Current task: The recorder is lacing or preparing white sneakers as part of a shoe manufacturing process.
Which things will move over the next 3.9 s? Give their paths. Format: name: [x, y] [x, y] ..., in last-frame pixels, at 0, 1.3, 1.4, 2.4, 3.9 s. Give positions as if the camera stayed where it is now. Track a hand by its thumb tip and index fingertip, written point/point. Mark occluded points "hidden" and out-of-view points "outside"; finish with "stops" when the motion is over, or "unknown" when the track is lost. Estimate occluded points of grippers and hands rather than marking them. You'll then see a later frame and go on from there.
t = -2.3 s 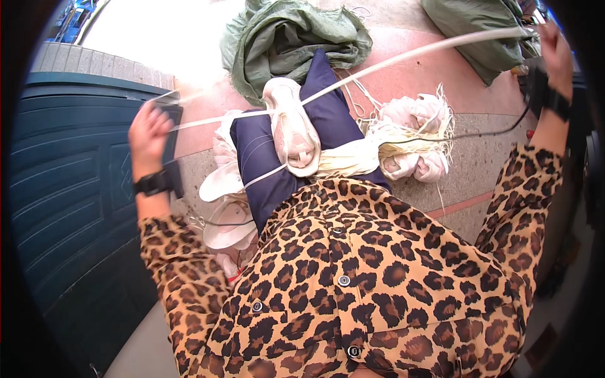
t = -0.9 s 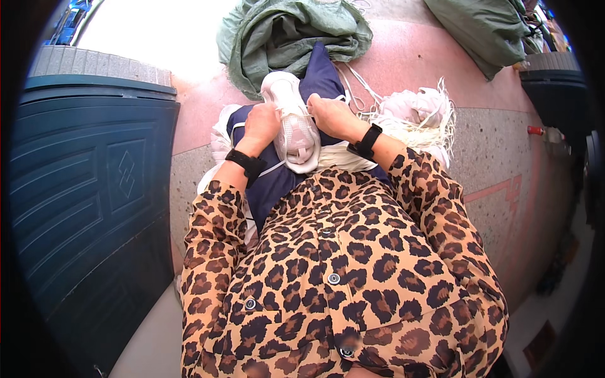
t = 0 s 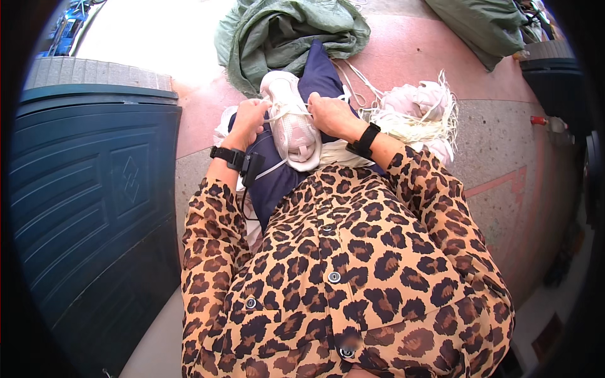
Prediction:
white shoelace: [291, 112] [302, 106] [301, 104] [286, 107] [290, 108]
left hand: [269, 104]/[270, 109] [271, 103]/[273, 108] [269, 103]/[271, 108] [269, 119]/[268, 120] [278, 125]/[274, 121]
right hand: [311, 108]/[315, 105] [335, 104]/[329, 101] [341, 101]/[335, 98] [312, 106]/[312, 107] [310, 111]/[312, 107]

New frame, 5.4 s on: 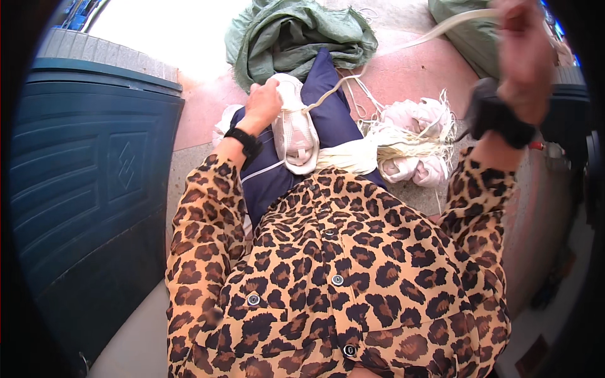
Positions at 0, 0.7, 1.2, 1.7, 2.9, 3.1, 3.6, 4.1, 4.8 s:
white shoelace: [326, 95] [312, 106] [318, 91] [329, 63] [286, 116] [287, 116] [291, 114] [297, 115] [303, 113]
left hand: [278, 93]/[279, 83] [275, 97]/[269, 89] [282, 101]/[282, 93] [233, 78]/[242, 82] [269, 127]/[271, 127] [271, 129]/[268, 129] [274, 126]/[272, 131] [285, 127]/[279, 130] [292, 108]/[290, 98]
right hand: outside [287, 123]/[288, 125] unknown

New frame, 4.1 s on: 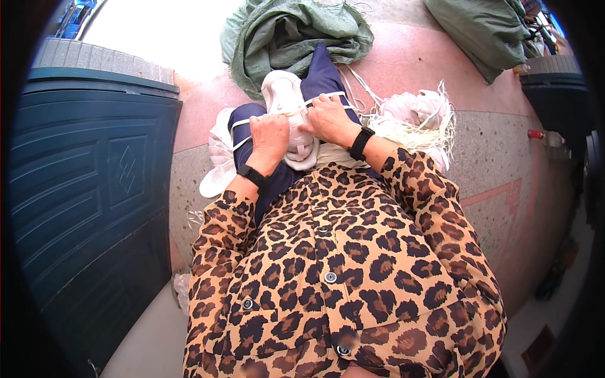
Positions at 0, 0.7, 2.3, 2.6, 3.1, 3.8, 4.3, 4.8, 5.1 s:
white shoelace: [295, 112] [301, 109] [299, 115] [297, 115] [291, 113] [290, 114] [288, 115] [286, 112] [281, 110]
left hand: [284, 123]/[278, 127] [289, 105]/[287, 95] [281, 129]/[281, 129] [284, 116]/[285, 112] [285, 117]/[283, 112] [286, 116]/[287, 119] [272, 107]/[270, 106] [281, 123]/[278, 123] [287, 121]/[286, 122]
right hand: [303, 125]/[315, 117] [309, 122]/[311, 117] [306, 116]/[305, 118] [304, 120]/[306, 120] [307, 122]/[307, 121] [295, 118]/[298, 113] [300, 118]/[296, 106] [297, 94]/[297, 97] [286, 106]/[285, 105]

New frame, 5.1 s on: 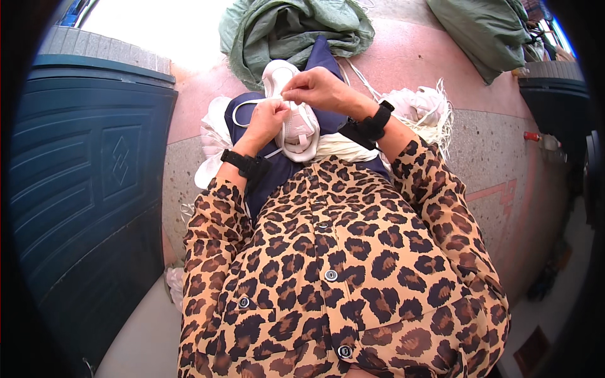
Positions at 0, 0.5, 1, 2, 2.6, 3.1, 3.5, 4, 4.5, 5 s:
white shoelace: [281, 100] [274, 100] [299, 104] [284, 109] [290, 110] [314, 112] [308, 113] [297, 113] [298, 112] [292, 111]
left hand: [287, 112]/[285, 113] [287, 109]/[286, 111] [294, 103]/[290, 108] [166, 128]/[169, 127] [268, 105]/[259, 110] [275, 101]/[274, 108] [195, 100]/[200, 104] [239, 111]/[236, 118] [280, 107]/[270, 110] [275, 95]/[271, 100]
right hand: [287, 95]/[286, 94] [274, 96]/[272, 94] [311, 106]/[311, 106] [341, 95]/[338, 88] [340, 123]/[348, 125] [476, 121]/[474, 129] [462, 107]/[459, 116] [426, 90]/[416, 91] [317, 98]/[318, 110] [314, 113]/[320, 113]

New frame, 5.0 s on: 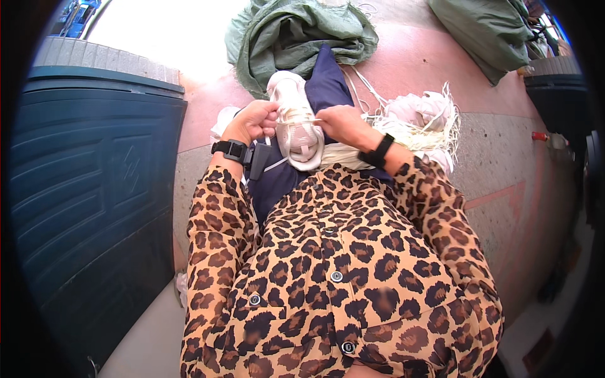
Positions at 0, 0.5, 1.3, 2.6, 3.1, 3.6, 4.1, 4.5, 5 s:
white shoelace: [298, 121] [305, 122] [302, 111] [291, 118] [279, 126] [297, 122] [297, 120] [298, 118] [304, 119]
left hand: [281, 106]/[276, 110] [284, 128]/[276, 135] [292, 112]/[291, 115] [270, 107]/[269, 105] [116, 159]/[128, 151] [271, 137]/[273, 137] [278, 133]/[276, 132] [279, 133]/[278, 131] [290, 132]/[288, 131]
right hand: [319, 123]/[325, 122] [365, 116]/[363, 109] [315, 111]/[312, 101] [306, 121]/[296, 115] [308, 120]/[301, 112] [324, 130]/[324, 133] [322, 118]/[320, 119] [319, 122]/[318, 120] [315, 125]/[326, 122]

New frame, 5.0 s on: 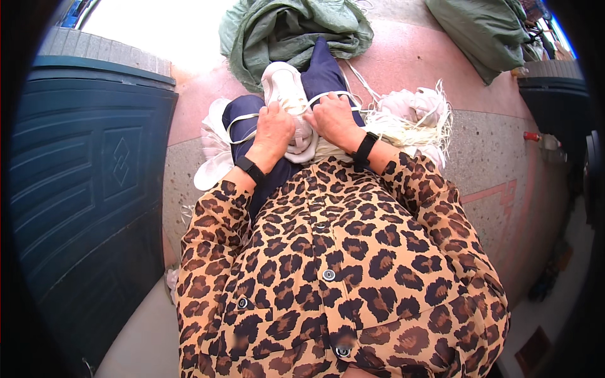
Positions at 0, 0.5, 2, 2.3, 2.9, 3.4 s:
white shoelace: [298, 111] [290, 109] [313, 106] [295, 108] [288, 110] [294, 94]
left hand: [283, 124]/[282, 123] [273, 126]/[269, 127] [265, 109]/[272, 96] [263, 116]/[262, 116] [261, 117]/[258, 116] [283, 103]/[282, 96]
right hand: [310, 118]/[321, 115] [312, 112]/[314, 111] [464, 28]/[448, 15] [321, 79]/[316, 85] [286, 127]/[290, 131] [408, 16]/[376, 7]

